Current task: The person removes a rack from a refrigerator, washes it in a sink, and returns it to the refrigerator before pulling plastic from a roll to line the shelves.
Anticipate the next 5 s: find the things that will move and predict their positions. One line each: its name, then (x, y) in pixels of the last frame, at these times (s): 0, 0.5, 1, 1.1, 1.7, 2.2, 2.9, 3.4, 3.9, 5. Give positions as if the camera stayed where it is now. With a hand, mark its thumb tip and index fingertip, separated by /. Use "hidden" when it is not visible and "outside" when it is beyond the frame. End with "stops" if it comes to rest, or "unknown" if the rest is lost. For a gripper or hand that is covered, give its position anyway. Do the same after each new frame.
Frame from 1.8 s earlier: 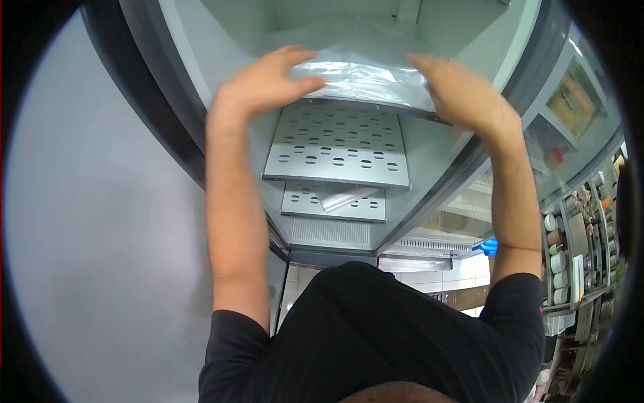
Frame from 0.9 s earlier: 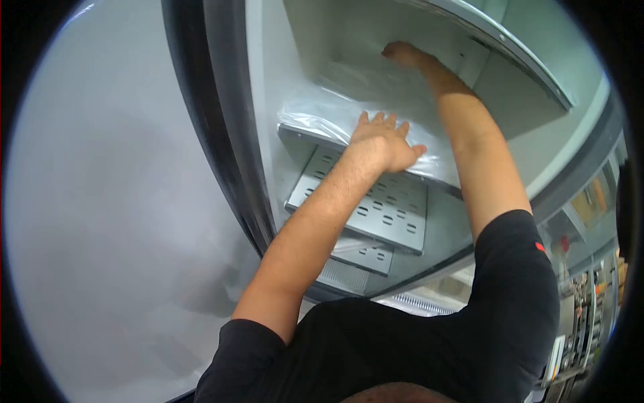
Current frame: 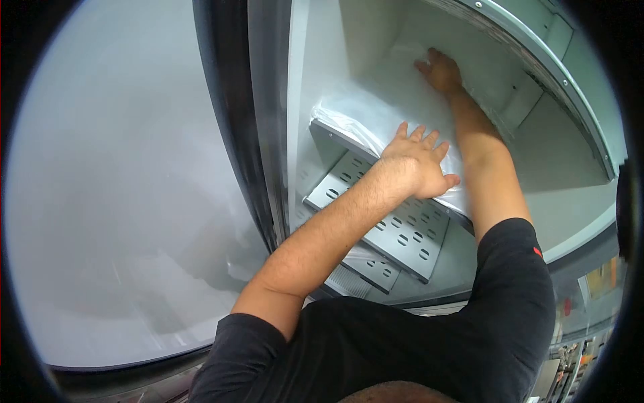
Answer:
clear plastic liner sheet: (402, 113) (424, 123) (426, 124) (425, 125) (434, 128) (435, 123) (426, 129) (423, 127) (415, 122) (419, 132)
right hand: (416, 69)/(427, 56) (456, 82)/(458, 74) (478, 125)/(480, 118) (478, 126)/(480, 118) (486, 98)/(487, 100) (498, 91)/(495, 81) (483, 133)/(486, 130) (479, 117)/(488, 109) (430, 95)/(437, 96) (454, 103)/(458, 99)

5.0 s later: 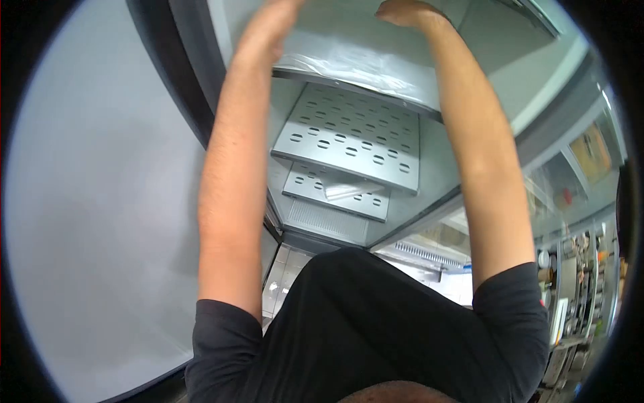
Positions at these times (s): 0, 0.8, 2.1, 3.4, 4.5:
clear plastic liner sheet: (357, 52) (376, 62) (346, 48) (334, 46) (350, 57)
left hand: outside/(312, 1) (325, 42)/(304, 29) (372, 63)/(344, 39) (368, 60)/(341, 40) unknown
right hand: (381, 17)/(387, 15) (422, 75)/(439, 69) (344, 5)/(340, 5) (327, 11)/(329, 5) (321, 14)/(321, 12)

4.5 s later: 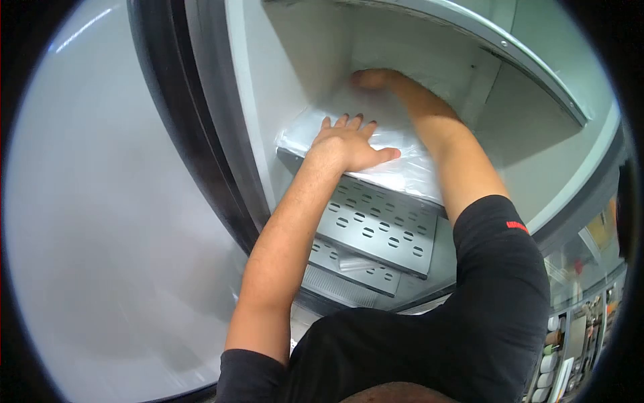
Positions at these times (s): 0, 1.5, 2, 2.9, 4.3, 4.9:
clear plastic liner sheet: (377, 133) (398, 138) (399, 136) (394, 147) (406, 157) (406, 157)
roll of clear plastic: (362, 264) (362, 264) (362, 264) (362, 264) (317, 310) (381, 363)
right hand: (353, 84)/(352, 81) (453, 88)/(450, 92) (449, 102)/(454, 101) (442, 182)/(471, 176) (314, 317)/(312, 301) (381, 345)/(361, 347)

